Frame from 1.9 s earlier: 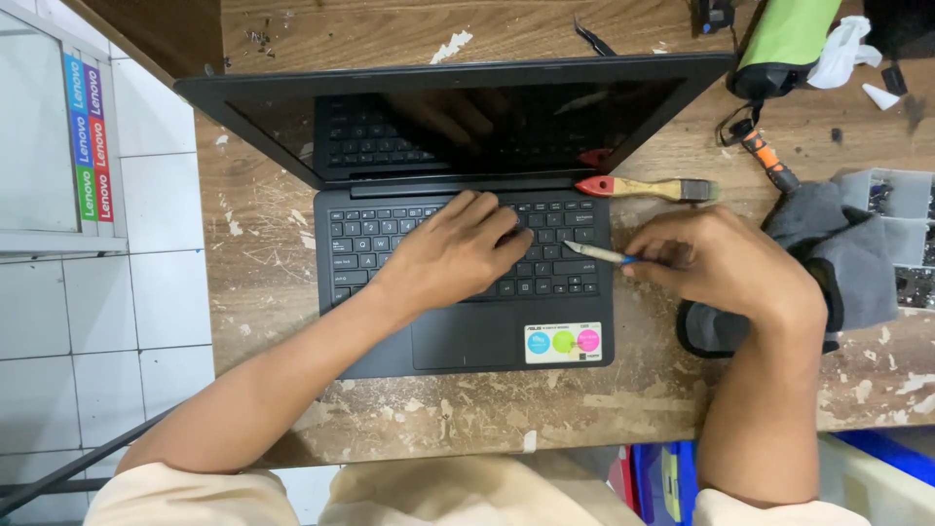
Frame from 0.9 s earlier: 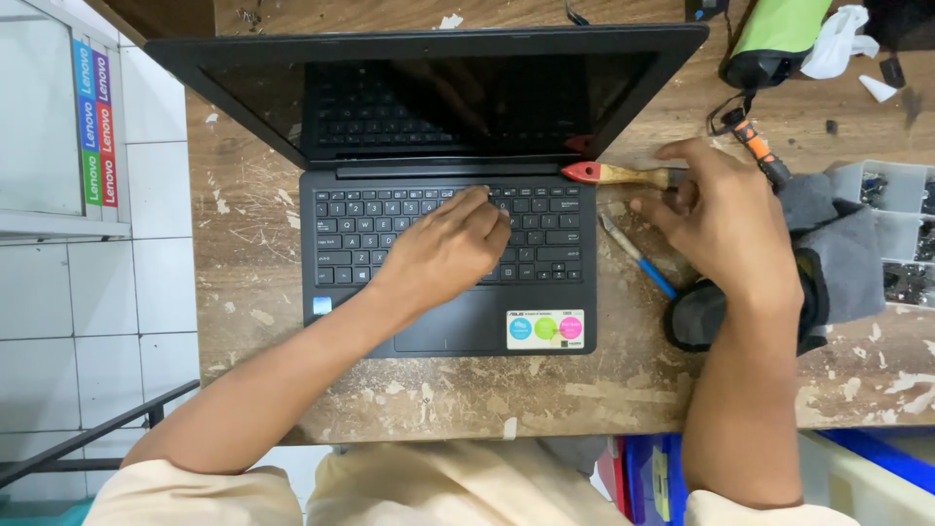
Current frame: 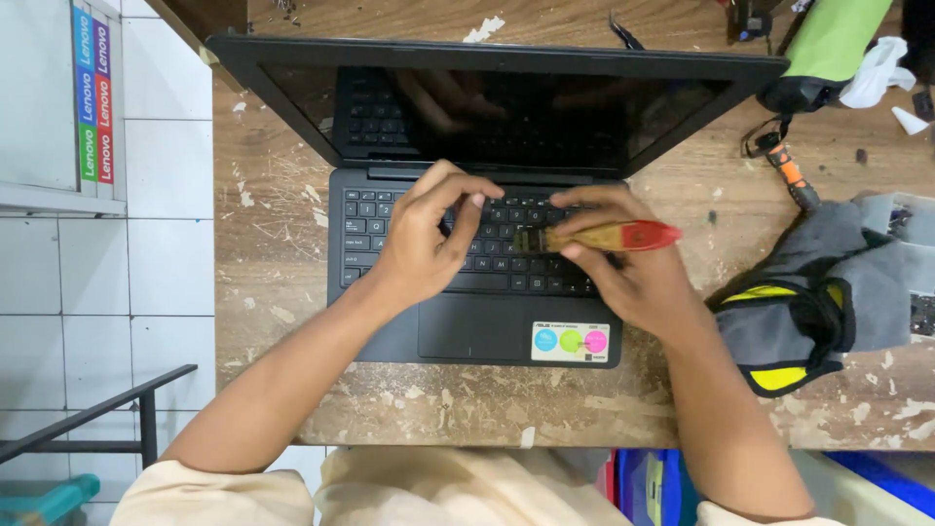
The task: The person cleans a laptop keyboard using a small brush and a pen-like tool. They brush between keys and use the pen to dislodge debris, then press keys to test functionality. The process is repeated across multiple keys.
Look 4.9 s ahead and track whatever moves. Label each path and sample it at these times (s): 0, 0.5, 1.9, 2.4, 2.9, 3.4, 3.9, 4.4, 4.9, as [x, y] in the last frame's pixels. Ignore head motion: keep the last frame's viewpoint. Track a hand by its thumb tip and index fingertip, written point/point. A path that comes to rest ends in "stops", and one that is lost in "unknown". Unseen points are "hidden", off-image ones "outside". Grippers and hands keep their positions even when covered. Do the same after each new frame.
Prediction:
small brush with red-tipped wooden handle: [592, 237] [569, 230] [558, 241] [607, 240] [573, 259] [626, 261] [593, 281] stops
left hand: [473, 193]/[502, 191] [465, 188]/[487, 186] [481, 201]/[480, 190] [501, 235]/[509, 220] [500, 239]/[508, 203] [495, 237]/[517, 226] [500, 242]/[518, 231] [512, 249]/[517, 243] [508, 251]/[521, 221]
right hand: [564, 241]/[557, 226] [543, 237]/[542, 232] [535, 251]/[525, 248] [569, 244]/[568, 229] [539, 261]/[543, 252] [579, 254]/[597, 244] [554, 276]/[566, 266] [546, 266]/[554, 255] [544, 274]/[549, 262]

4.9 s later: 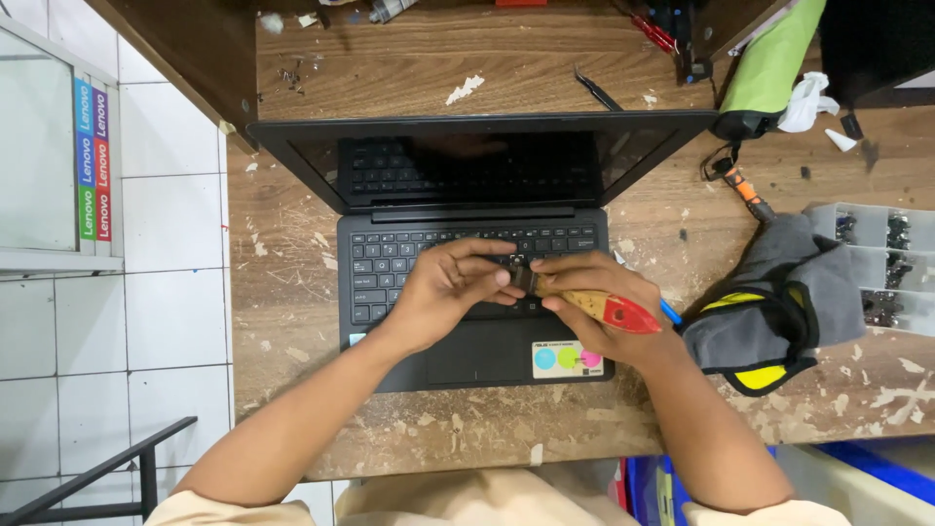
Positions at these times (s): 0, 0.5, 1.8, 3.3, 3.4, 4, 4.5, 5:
small brush with red-tipped wooden handle: [581, 300] [587, 291] [603, 277] [561, 263] [569, 275] [586, 257] [579, 246] [573, 240]
small black keycap: [513, 273] [507, 269] [509, 270] [489, 247] [485, 245] [484, 242] [491, 246] [511, 271]
left hand: [507, 279]/[516, 252] [499, 266]/[513, 256] [500, 269]/[511, 259] [481, 250]/[491, 237] [477, 247]/[487, 234] [475, 242]/[486, 235] [481, 248]/[490, 238] [503, 276]/[502, 244]
right hand: [542, 298]/[545, 287] [553, 286]/[555, 278] [569, 281]/[568, 268] [540, 265]/[533, 257] [540, 262]/[533, 254] [559, 253]/[575, 264] [568, 251]/[568, 219] [520, 280]/[511, 264]

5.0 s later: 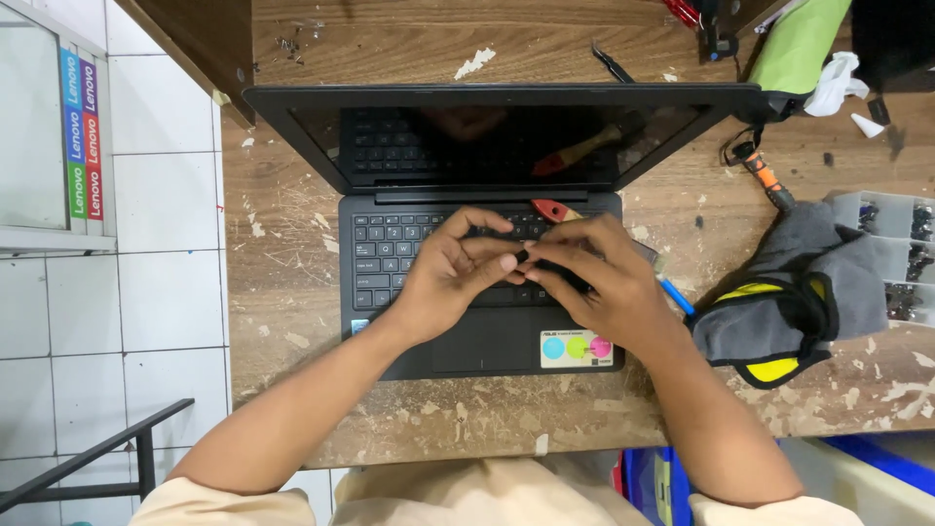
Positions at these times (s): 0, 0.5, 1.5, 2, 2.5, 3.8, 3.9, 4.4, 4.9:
left hand: [512, 262]/[511, 228] [515, 268]/[503, 238] [488, 252]/[499, 256] [500, 260]/[503, 260] [501, 268]/[504, 259] [500, 269]/[503, 260] [500, 268]/[504, 259] [500, 266]/[503, 259] [513, 280]/[515, 257]
right hand: [531, 266]/[523, 249] [529, 271]/[523, 259] [546, 248]/[541, 240] [549, 252]/[533, 255] [553, 265]/[527, 266] [565, 283]/[528, 263] [563, 281]/[526, 260] [546, 269]/[529, 262] [560, 255]/[542, 250]

